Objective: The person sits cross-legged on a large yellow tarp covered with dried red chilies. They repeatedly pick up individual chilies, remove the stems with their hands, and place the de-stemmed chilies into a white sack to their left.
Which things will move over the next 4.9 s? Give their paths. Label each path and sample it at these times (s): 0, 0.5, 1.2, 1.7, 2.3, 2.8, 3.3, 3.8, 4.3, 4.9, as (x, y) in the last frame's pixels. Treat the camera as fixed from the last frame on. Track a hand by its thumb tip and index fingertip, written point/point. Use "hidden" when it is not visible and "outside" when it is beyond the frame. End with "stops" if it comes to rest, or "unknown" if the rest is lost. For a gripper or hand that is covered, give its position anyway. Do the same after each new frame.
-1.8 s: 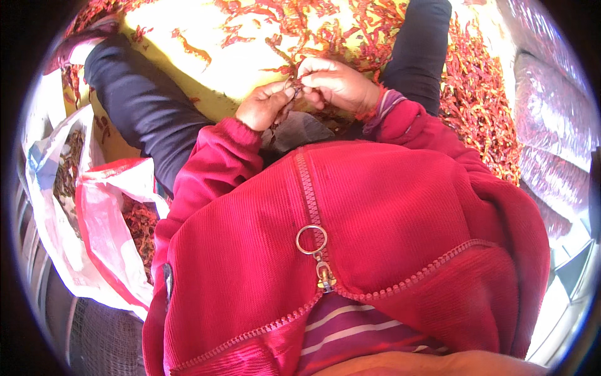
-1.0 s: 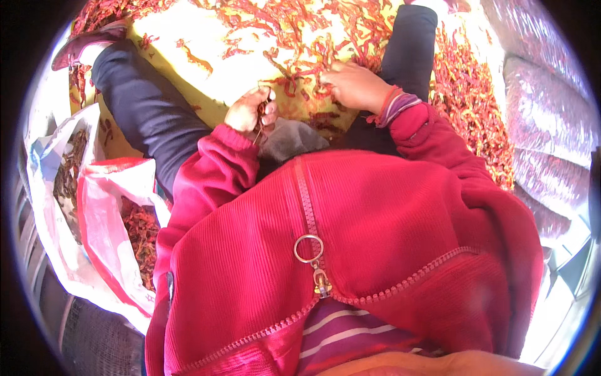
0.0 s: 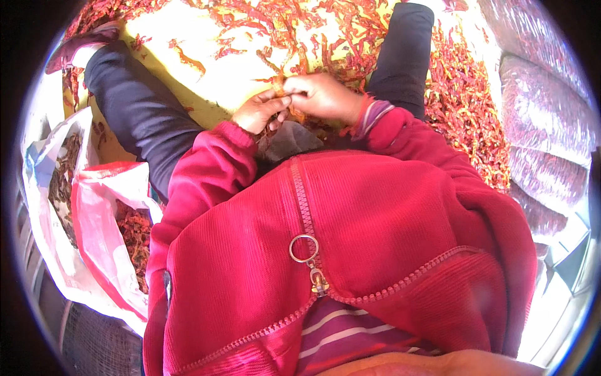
bunch of dried chilies and stems: (272, 120) (266, 114) (265, 115) (261, 111) (263, 107) (265, 106) (251, 78) (234, 86) (241, 85) (250, 86)
handful of dried red chilies: hidden hidden outside (272, 8) (293, 42) (293, 42) hidden hidden hidden hidden
left hand: (284, 96)/(291, 97) (275, 90)/(278, 97) (271, 89)/(274, 100) (269, 86)/(278, 94) (273, 89)/(278, 86) (274, 88)/(280, 86) (259, 69)/(263, 63) (234, 63)/(239, 62) (246, 65)/(254, 68) (254, 64)/(260, 65)
right hand: (295, 94)/(292, 90) (271, 40)/(264, 19) (320, 9)/outside (296, 20)/(291, 8) (309, 1)/(309, 0) outside (283, 60)/(277, 56) (293, 46)/(276, 41) outside outside

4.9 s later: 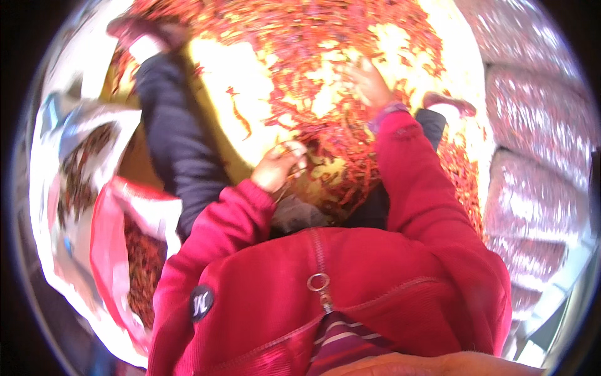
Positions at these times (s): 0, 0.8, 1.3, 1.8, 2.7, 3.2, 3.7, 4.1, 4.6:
bunch of dried chilies and stems: (292, 167) (295, 164) (299, 180) (298, 180) (300, 185) (297, 187) (295, 182) (293, 175) (293, 181)
small pale dried chili: hidden hidden hidden hidden hidden (328, 66) (333, 74) (304, 153) (299, 161)
left hand: (302, 149)/(306, 152) (301, 154)/(304, 153) (309, 166)/(315, 166) (308, 166)/(316, 164) (314, 176)/(320, 175) (312, 172)/(313, 179) (308, 161)/(312, 167) (302, 153)/(308, 154) (303, 163)/(308, 164)
right hand: (350, 66)/(350, 64) (262, 85)/(255, 73) (285, 114)/(279, 94) (333, 148)/(328, 135) (327, 134)/(315, 124) (331, 68)/(333, 61) (334, 74)/(335, 69) (311, 156)/(311, 155) (311, 164)/(305, 159)

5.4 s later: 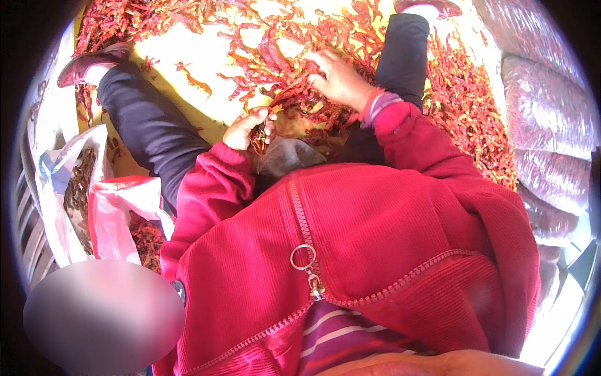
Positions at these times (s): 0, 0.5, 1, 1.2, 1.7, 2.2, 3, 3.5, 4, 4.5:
bunch of dried chilies and stems: (259, 133) (257, 133) (259, 135) (267, 137) (273, 131) (262, 141) (265, 125) (263, 128) (263, 135) (261, 143)
thin dried red chili: hidden hidden (338, 61) (300, 99) (285, 123) hidden hidden hidden hidden hidden
wrinkled dried red chili: hidden hidden hidden hidden hidden hidden (300, 83) (275, 102) (276, 104) (280, 109)
left hand: (262, 111)/(271, 113) (260, 108)/(264, 117) (271, 118)/(273, 116) (281, 121)/(286, 115) (287, 128)/(291, 130) (269, 113)/(273, 120) (275, 107)/(277, 91) (268, 104)/(274, 101) (270, 108)/(277, 106) (269, 120)/(279, 113)
right hand: (311, 80)/(305, 63) (333, 81)/(330, 77) (336, 65)/(336, 61) (316, 105)/(317, 102) (296, 131)/(298, 129) (325, 109)/(320, 103) (305, 83)/(308, 73) (282, 105)/(280, 96) (282, 102)/(279, 101) (290, 100)/(277, 100)

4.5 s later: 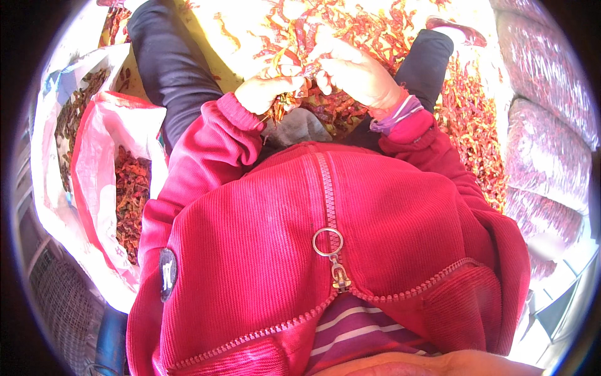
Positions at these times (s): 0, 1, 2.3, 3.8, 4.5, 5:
bunch of dried chilies and stems: (281, 100) (291, 101) (130, 172) hidden hidden hidden
wrinkled dried red chili: (311, 70) (302, 92) hidden hidden hidden hidden
small dried red chili: hidden hidden hidden (365, 70) (368, 72) (304, 101)
left hand: (296, 79)/(306, 76) (293, 93)/(307, 85) (134, 179)/(126, 162) (287, 100)/(292, 103) (291, 101)/(297, 103) (303, 96)/(309, 102)
right hand: (326, 62)/(312, 59) (318, 89)/(315, 83) (365, 41)/(359, 39) (373, 69)/(370, 67) (368, 75)/(368, 72) (309, 111)/(312, 109)

